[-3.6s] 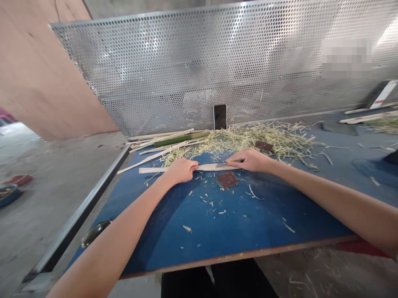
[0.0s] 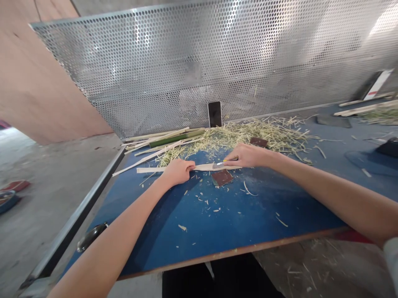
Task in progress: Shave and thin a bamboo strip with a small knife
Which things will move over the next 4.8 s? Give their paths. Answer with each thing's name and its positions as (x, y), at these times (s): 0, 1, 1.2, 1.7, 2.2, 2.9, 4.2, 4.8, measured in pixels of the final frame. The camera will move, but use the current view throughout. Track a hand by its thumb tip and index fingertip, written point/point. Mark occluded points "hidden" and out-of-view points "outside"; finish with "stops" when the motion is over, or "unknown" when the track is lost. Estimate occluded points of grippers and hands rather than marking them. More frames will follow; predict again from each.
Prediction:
right hand: (223, 164)/(227, 169) (225, 162)/(223, 164) (225, 161)/(222, 163) stops

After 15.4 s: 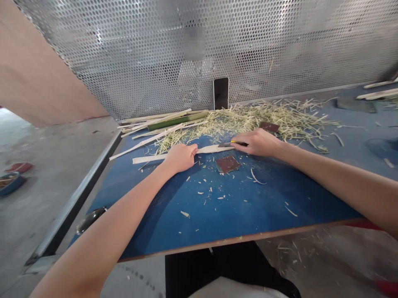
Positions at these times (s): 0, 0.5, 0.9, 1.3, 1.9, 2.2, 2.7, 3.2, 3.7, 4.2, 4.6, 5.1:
right hand: (234, 144)/(231, 147) (233, 144)/(231, 147) (234, 144)/(231, 147) (234, 144)/(231, 147) (234, 144)/(231, 147) (234, 144)/(231, 147) (233, 143)/(231, 146) (233, 144)/(231, 146) (234, 143)/(230, 146) (235, 139)/(228, 140) stops

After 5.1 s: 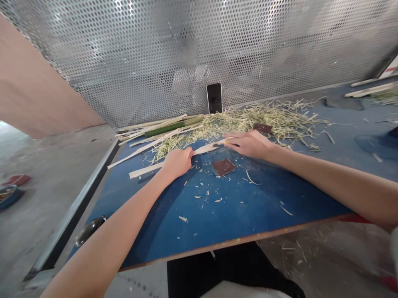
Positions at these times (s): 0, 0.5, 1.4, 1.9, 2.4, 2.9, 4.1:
pale flat bamboo strip: (194, 153) (194, 153) (186, 165) (189, 169) (194, 182) (196, 188) (214, 226)
small yellow-handled knife: (226, 143) (229, 138) (233, 132) (234, 131) (233, 144) (226, 145) hidden
left hand: (191, 153)/(189, 156) (191, 153)/(189, 157) (204, 155)/(199, 158) (212, 148)/(210, 149) (211, 150)/(206, 152) (213, 142)/(209, 155) (243, 164)/(235, 179)
right hand: (228, 142)/(223, 144) (229, 140)/(225, 141) (224, 122)/(227, 131) (231, 127)/(237, 141) (222, 142)/(231, 150) (226, 139)/(231, 149) unknown

